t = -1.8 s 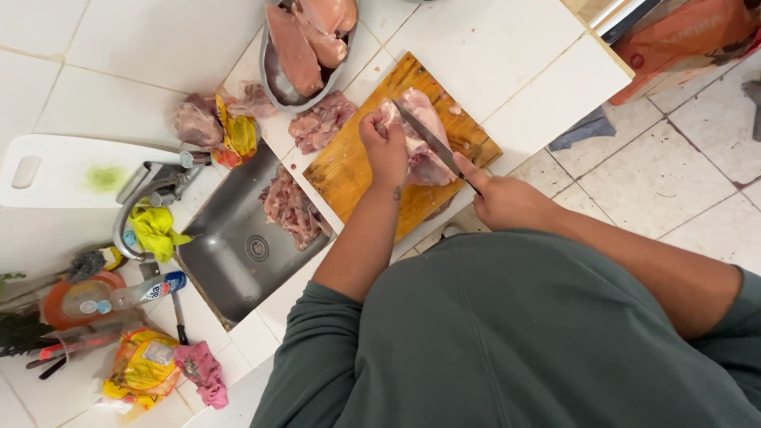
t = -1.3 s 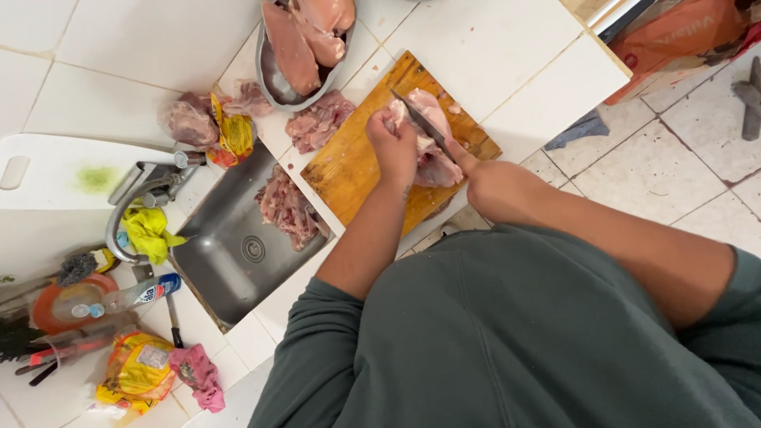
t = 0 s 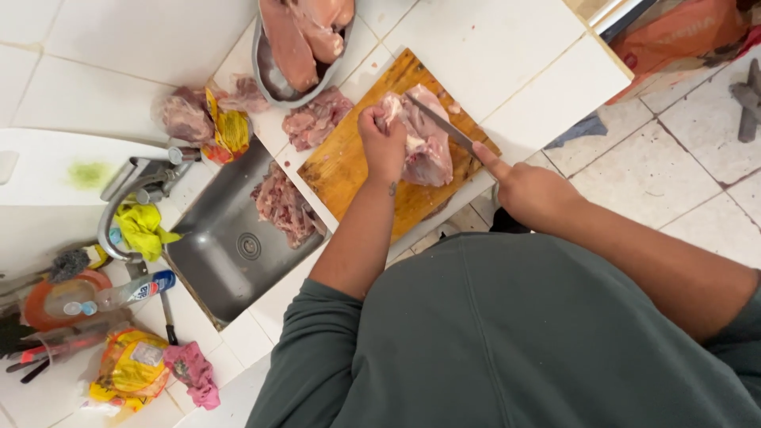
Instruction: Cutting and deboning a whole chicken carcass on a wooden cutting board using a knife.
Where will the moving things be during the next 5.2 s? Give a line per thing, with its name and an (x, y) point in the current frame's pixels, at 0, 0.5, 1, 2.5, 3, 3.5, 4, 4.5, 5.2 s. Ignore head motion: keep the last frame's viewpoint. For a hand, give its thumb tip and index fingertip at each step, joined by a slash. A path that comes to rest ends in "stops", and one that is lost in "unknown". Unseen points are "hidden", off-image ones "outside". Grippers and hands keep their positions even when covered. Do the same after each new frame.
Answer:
black-handled kitchen knife: (457, 133) (448, 152) (466, 158) (483, 182) (453, 159) (474, 173) (444, 143) (455, 132) (468, 128)
left hand: (399, 123)/(384, 115) (394, 118)/(381, 112) (392, 118)/(380, 109) (417, 147)/(399, 125) stops
right hand: (505, 188)/(481, 143) (492, 207)/(471, 159) (515, 208)/(490, 164) (536, 225)/(498, 186) (511, 224)/(484, 174) (529, 245)/(508, 194) (491, 194)/(464, 152) (505, 177)/(480, 134) (506, 170)/(512, 148)

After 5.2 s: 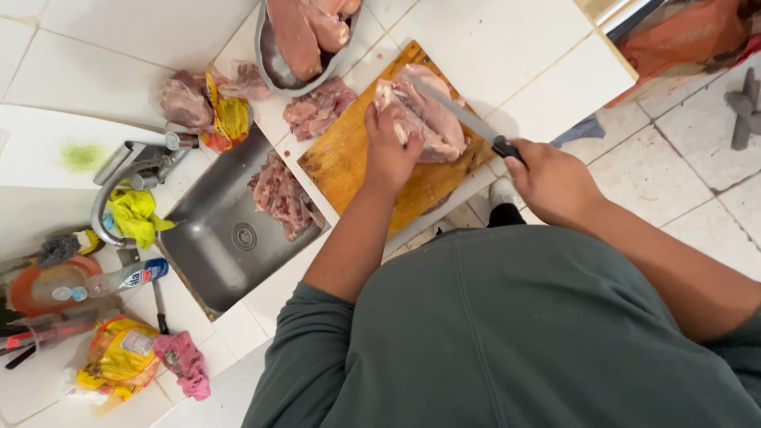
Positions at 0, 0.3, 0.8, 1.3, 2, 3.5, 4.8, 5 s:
black-handled kitchen knife: (468, 120) (470, 131) (453, 133) (448, 133) (446, 125) (437, 126) (439, 134) (437, 133)
left hand: (417, 136)/(398, 112) (416, 140)/(402, 119) (415, 140)/(401, 116) (418, 138)/(401, 114) (413, 137)/(395, 110) (402, 129)/(373, 102) (407, 120)/(380, 100) (405, 118)/(380, 102)
right hand: (506, 163)/(512, 141) (507, 180)/(514, 158) (497, 178)/(503, 155) (480, 183)/(488, 156) (480, 172)/(482, 145) (472, 170)/(482, 158) (463, 181)/(473, 180) (469, 173)/(475, 165)

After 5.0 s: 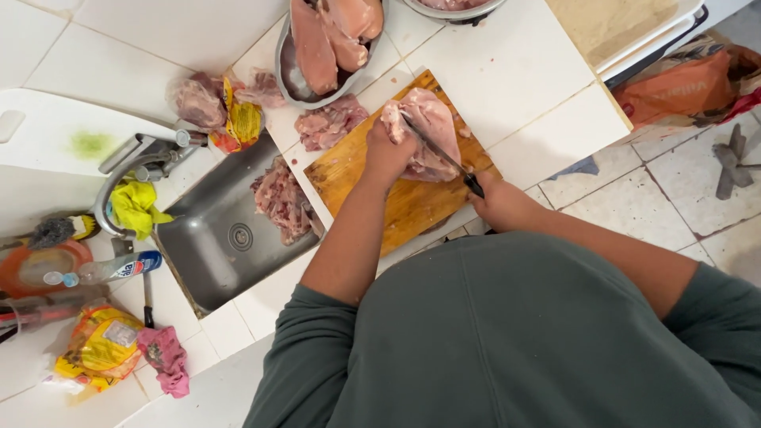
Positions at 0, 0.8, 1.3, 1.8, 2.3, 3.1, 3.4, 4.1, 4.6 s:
black-handled kitchen knife: (445, 156) (441, 151) (446, 166) (474, 183) (445, 169) (437, 173) (435, 174) stops
raw chicken carcass: (423, 134) (424, 131) (427, 145) (420, 161) (422, 160) (418, 154) stops
left hand: (415, 138)/(392, 120) (417, 144)/(395, 127) (424, 163)/(382, 139) (430, 185)/(386, 159) (410, 161)/(383, 130) (407, 159)/(381, 132) (405, 161)/(378, 136) stops
right hand: (472, 197)/(478, 189) (468, 185)/(478, 180) (478, 196)/(484, 179) (499, 212)/(502, 186) (475, 203)/(479, 198) (461, 220)/(467, 209) (457, 219)/(463, 203) (458, 214)/(462, 198) (452, 219)/(460, 219)

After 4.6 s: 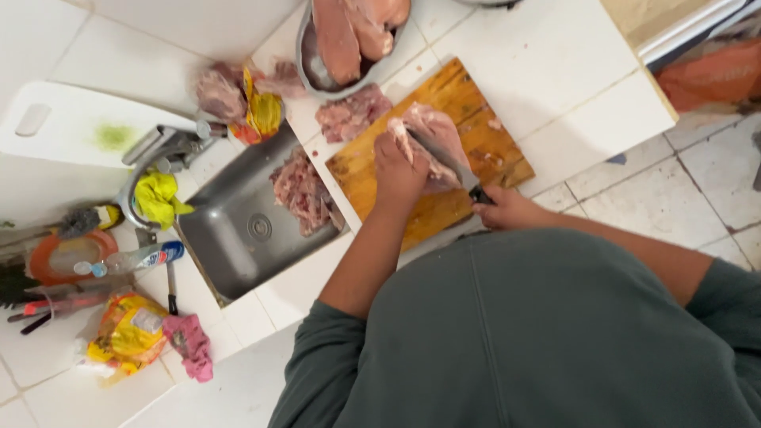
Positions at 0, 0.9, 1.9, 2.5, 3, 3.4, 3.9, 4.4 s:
black-handled kitchen knife: (449, 164) (460, 179) (496, 177) (459, 178) (512, 226) (510, 193) (501, 189) (489, 208)
raw chicken carcass: (432, 147) (425, 149) (429, 153) (426, 152) (430, 150) (431, 143) (419, 142) (413, 153)
left hand: (419, 154)/(392, 132) (410, 157)/(380, 135) (412, 162)/(390, 133) (409, 164)/(385, 136) (408, 162)/(389, 133) (437, 182)/(438, 154) (427, 178)/(421, 177) (421, 182)/(420, 167)
right hand: (471, 214)/(479, 214) (488, 221)/(493, 202) (532, 220)/(522, 181) (503, 222)/(480, 183) (558, 267)/(532, 231) (561, 239)/(535, 204) (547, 238)/(523, 195) (548, 248)/(510, 218)

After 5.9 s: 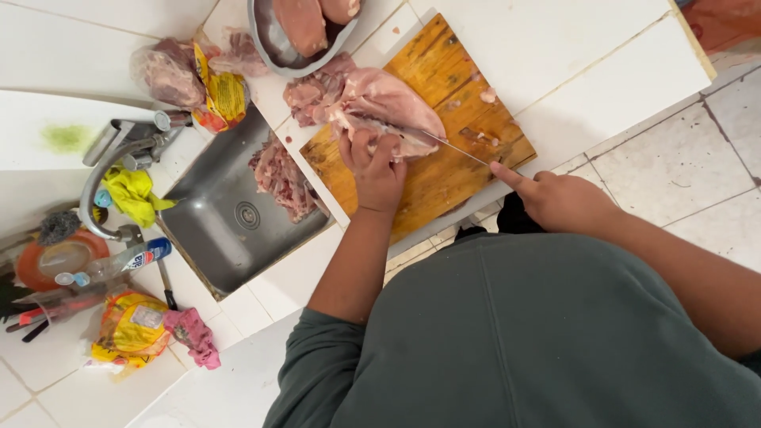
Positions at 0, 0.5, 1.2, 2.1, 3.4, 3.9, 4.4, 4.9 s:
black-handled kitchen knife: (464, 152) (462, 154) (487, 116) (449, 138) (443, 142) (449, 141) (448, 139) (438, 133)
raw chicken carcass: (386, 113) (388, 111) (394, 111) (401, 130) (408, 120) (415, 117) stops
left hand: (396, 149)/(396, 143) (398, 146)/(397, 140) (388, 109)/(335, 91) (389, 137)/(358, 109) (409, 125)/(370, 109) (411, 127)/(374, 108) (411, 125)/(373, 109) (417, 124)/(375, 109)
right hand: (530, 203)/(496, 158) (525, 204)/(492, 161) (532, 155)/(534, 108) (490, 177)/(499, 174) (482, 183)/(480, 155) (490, 183)/(487, 154) (486, 180)/(485, 152) (471, 177)/(471, 149)

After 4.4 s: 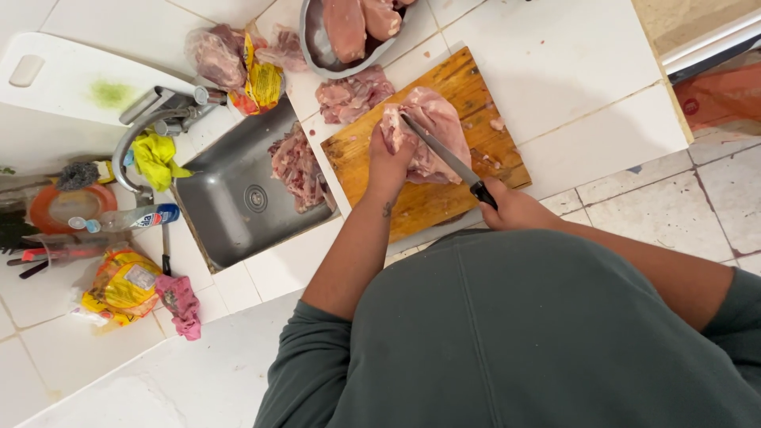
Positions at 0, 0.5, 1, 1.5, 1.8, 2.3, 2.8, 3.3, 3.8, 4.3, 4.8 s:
black-handled kitchen knife: (453, 162) (445, 155) (437, 77) (450, 143) (439, 146) (428, 136) (417, 124) (408, 110) (443, 142) (454, 148) (461, 167)
right hand: (482, 205)/(485, 180) (469, 199)/(473, 175) (456, 139)/(465, 116) (484, 192)/(495, 166) (479, 191)/(463, 150) (462, 183)/(459, 165) (466, 172)/(443, 137) (438, 153)/(421, 114) (491, 188)/(468, 147) (502, 208)/(477, 165) (506, 236)/(490, 186)

